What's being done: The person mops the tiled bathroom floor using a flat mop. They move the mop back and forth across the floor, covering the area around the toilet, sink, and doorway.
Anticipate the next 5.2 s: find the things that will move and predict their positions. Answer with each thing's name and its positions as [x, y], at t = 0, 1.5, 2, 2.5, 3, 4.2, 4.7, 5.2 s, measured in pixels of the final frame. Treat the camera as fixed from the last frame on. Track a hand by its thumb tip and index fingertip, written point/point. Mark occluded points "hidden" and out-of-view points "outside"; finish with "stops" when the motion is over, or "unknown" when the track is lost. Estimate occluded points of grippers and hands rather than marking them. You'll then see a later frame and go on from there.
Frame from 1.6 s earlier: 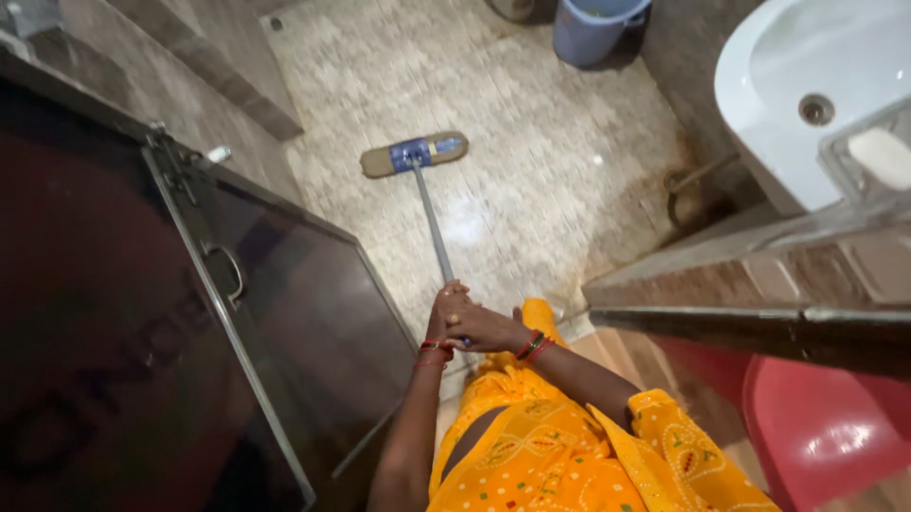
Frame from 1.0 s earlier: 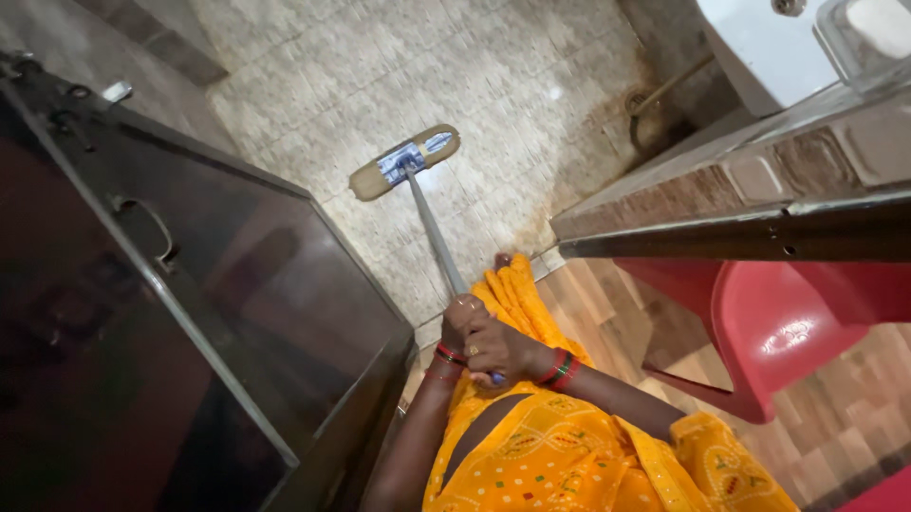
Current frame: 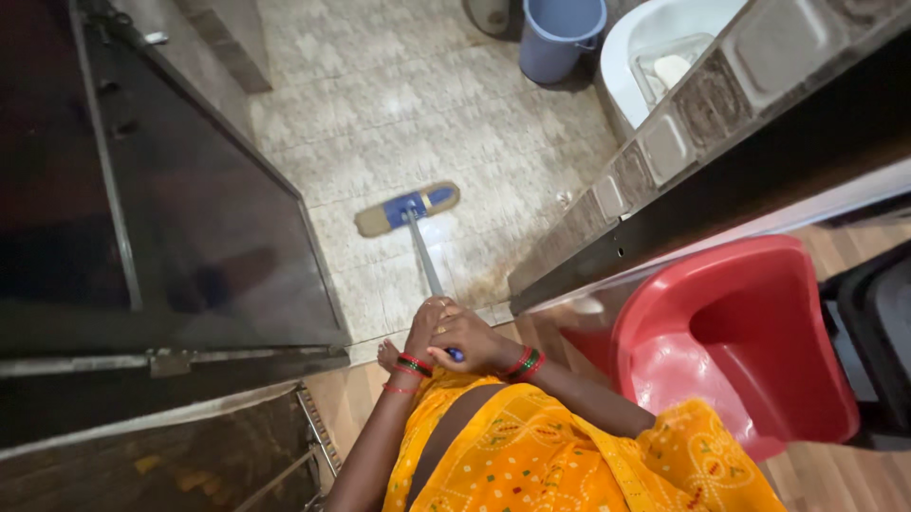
flat mop with blue and tan head and grey handle: [411, 219] [401, 138] [430, 227] [393, 162] [403, 132] [420, 199] [420, 186] [393, 259]
left hand: [453, 326]/[451, 311] [495, 289]/[482, 261] [544, 345]/[530, 356] [477, 297]/[465, 260] [477, 286]/[479, 283] [483, 299]/[480, 289] [484, 284]/[482, 280] [475, 322]/[471, 319]
right hand: [433, 354]/[445, 351] [481, 265]/[491, 266] [540, 291]/[550, 304] [471, 268]/[481, 270] [456, 312]/[464, 309] [451, 329]/[461, 327] [455, 289]/[462, 297] [433, 328]/[450, 329]

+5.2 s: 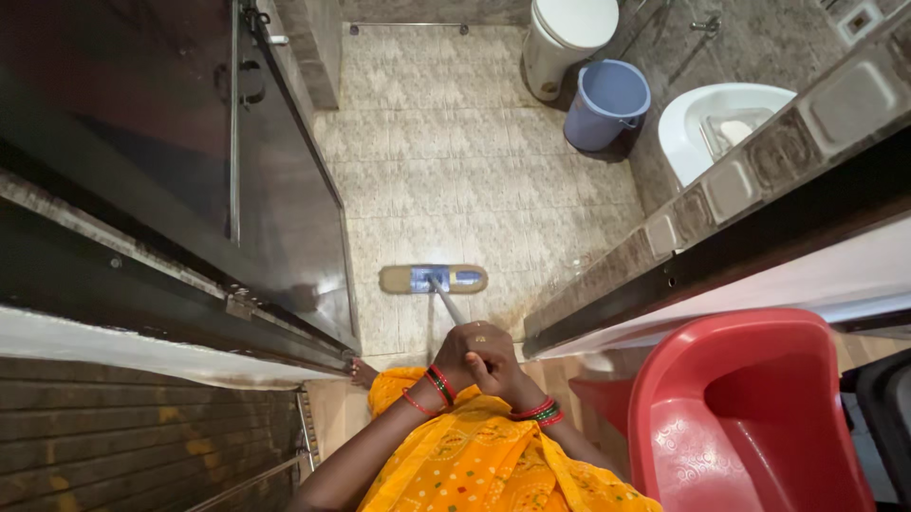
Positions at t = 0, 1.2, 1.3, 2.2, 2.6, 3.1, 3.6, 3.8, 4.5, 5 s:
flat mop with blue and tan head and grey handle: [437, 286] [432, 230] [431, 249] [419, 199] [420, 226] [422, 259] [411, 195] [409, 193] [412, 230] [415, 174]
left hand: [497, 362]/[494, 359] [471, 341]/[468, 334] [472, 347]/[474, 335] [450, 317]/[449, 316] [467, 333]/[463, 323] [466, 350]/[464, 341] [454, 300]/[457, 297] [462, 317]/[463, 309] [500, 343]/[498, 336] [454, 303]/[456, 300]
right hand: [465, 355]/[478, 361] [442, 338]/[443, 336] [444, 346]/[443, 345] [425, 340]/[427, 339] [437, 335]/[444, 338] [431, 364]/[445, 361] [427, 323]/[435, 321] [432, 336]/[438, 338] [470, 352]/[477, 353] [427, 322]/[432, 321]

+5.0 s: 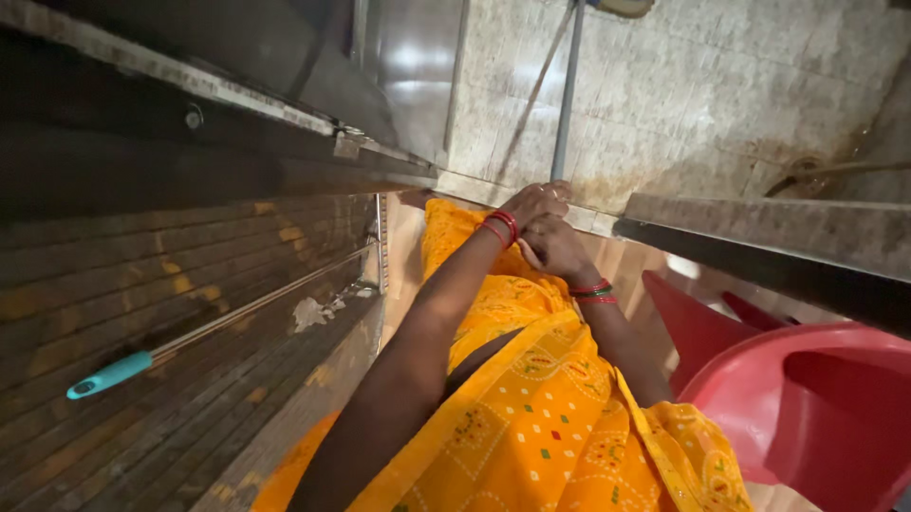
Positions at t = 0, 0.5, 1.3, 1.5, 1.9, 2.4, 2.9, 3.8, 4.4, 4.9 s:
flat mop with blue and tan head and grey handle: [578, 28] [554, 162] [572, 83] [577, 72] [587, 181] [579, 194] [625, 92] [600, 177] [634, 64] [614, 124]
left hand: [560, 220]/[562, 216] [571, 288]/[583, 271] [547, 253]/[546, 247] [548, 254]/[544, 252] [554, 321]/[569, 300] [571, 342]/[564, 335] [574, 247]/[574, 242] [606, 271]/[608, 262] [580, 214]/[578, 208] [588, 258]/[591, 248]
right hand: [522, 246]/[527, 245] [538, 306]/[548, 312] [517, 271]/[526, 272] [515, 281]/[522, 280] [530, 338]/[543, 344] [557, 402]/[556, 381] [549, 268]/[550, 268] [586, 318]/[591, 310] [554, 222]/[558, 219] [568, 251]/[574, 259]

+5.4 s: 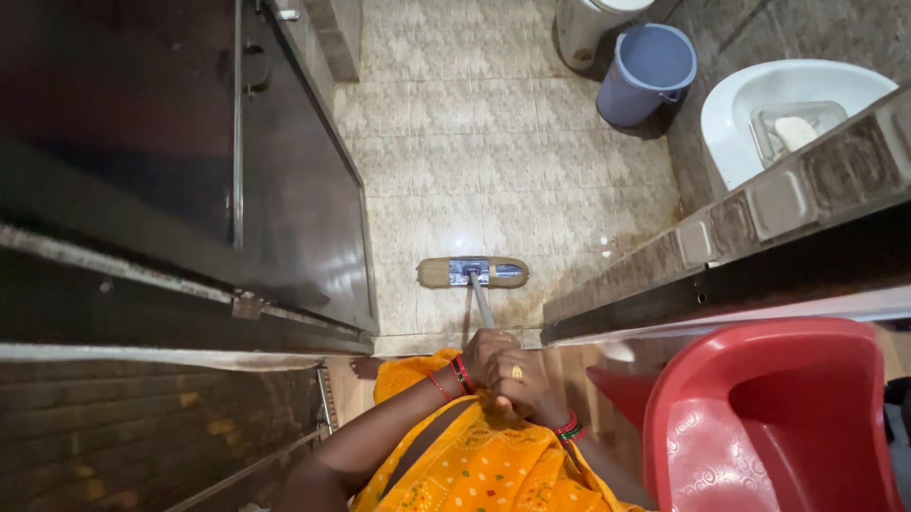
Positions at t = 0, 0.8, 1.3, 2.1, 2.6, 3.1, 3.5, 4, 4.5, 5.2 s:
flat mop with blue and tan head and grey handle: [474, 279] [479, 195] [465, 273] [461, 175] [456, 242] [454, 255] [446, 171] [454, 217] [455, 232] [454, 169]
left hand: [521, 373]/[519, 360] [498, 333]/[495, 333] [519, 362]/[516, 341] [494, 276]/[496, 273] [483, 346]/[483, 332] [490, 357]/[487, 341] [470, 273]/[476, 260] [486, 331]/[489, 318] [478, 310]/[485, 310] [478, 297]/[472, 265]
right hand: [487, 395]/[499, 393] [475, 359]/[485, 357] [498, 364]/[506, 371] [479, 307]/[476, 290] [462, 364]/[457, 350] [464, 367]/[471, 361] [450, 308]/[440, 278] [472, 340]/[462, 325] [462, 346]/[472, 337] [452, 310]/[449, 289]

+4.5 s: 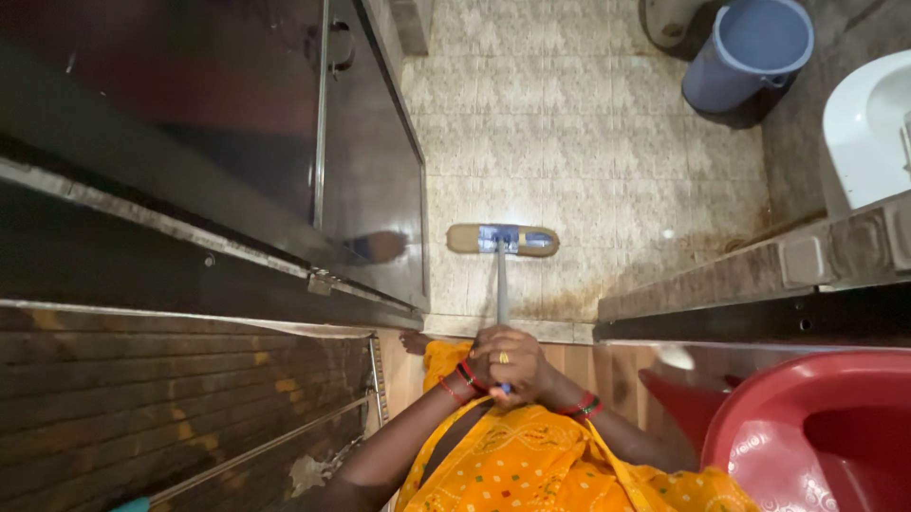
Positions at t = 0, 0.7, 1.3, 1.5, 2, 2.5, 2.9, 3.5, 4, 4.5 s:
flat mop with blue and tan head and grey handle: [501, 249] [511, 176] [530, 270] [535, 249] [545, 185] [540, 264] [542, 293] [561, 201] [550, 234] [538, 267]
left hand: [514, 328]/[522, 328] [517, 312]/[517, 278] [523, 377]/[529, 365] [526, 373]/[534, 358] [527, 318]/[541, 288] [543, 379]/[557, 362] [572, 405]/[581, 391] [543, 340]/[555, 330] [538, 367]/[550, 356] [547, 388]/[551, 383]
right hand: [487, 385]/[499, 374] [487, 329]/[487, 306] [507, 371]/[495, 354] [517, 364]/[505, 351] [514, 322]/[503, 300] [523, 382]/[520, 354] [543, 397]/[549, 401] [534, 343]/[538, 338] [519, 380]/[533, 369] [520, 392]/[535, 393]

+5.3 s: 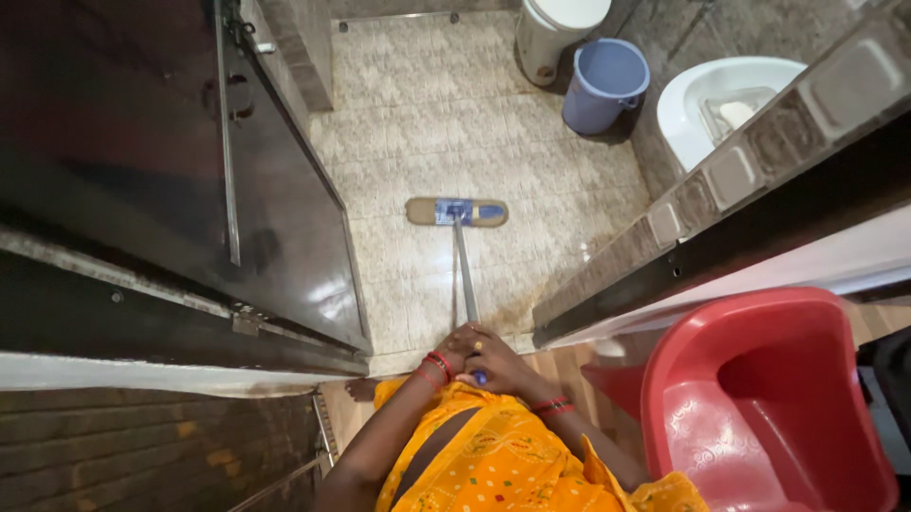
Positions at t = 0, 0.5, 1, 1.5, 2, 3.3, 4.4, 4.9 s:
flat mop with blue and tan head and grey handle: [458, 223] [447, 281] [452, 220] [445, 193] [441, 278] [424, 272] [444, 209] [430, 262]
left hand: [491, 363]/[497, 345] [495, 368]/[500, 357] [486, 319]/[491, 307] [479, 310]/[478, 297] [481, 366]/[484, 353] [447, 385]/[449, 374] [454, 339]/[454, 332] [451, 368]/[454, 354]
right hand: [458, 384]/[471, 373] [463, 364]/[480, 364] [455, 317]/[472, 318] [451, 341]/[456, 334] [450, 367]/[461, 365] [410, 389]/[416, 389] [420, 362]/[427, 359] [416, 386]/[426, 386]

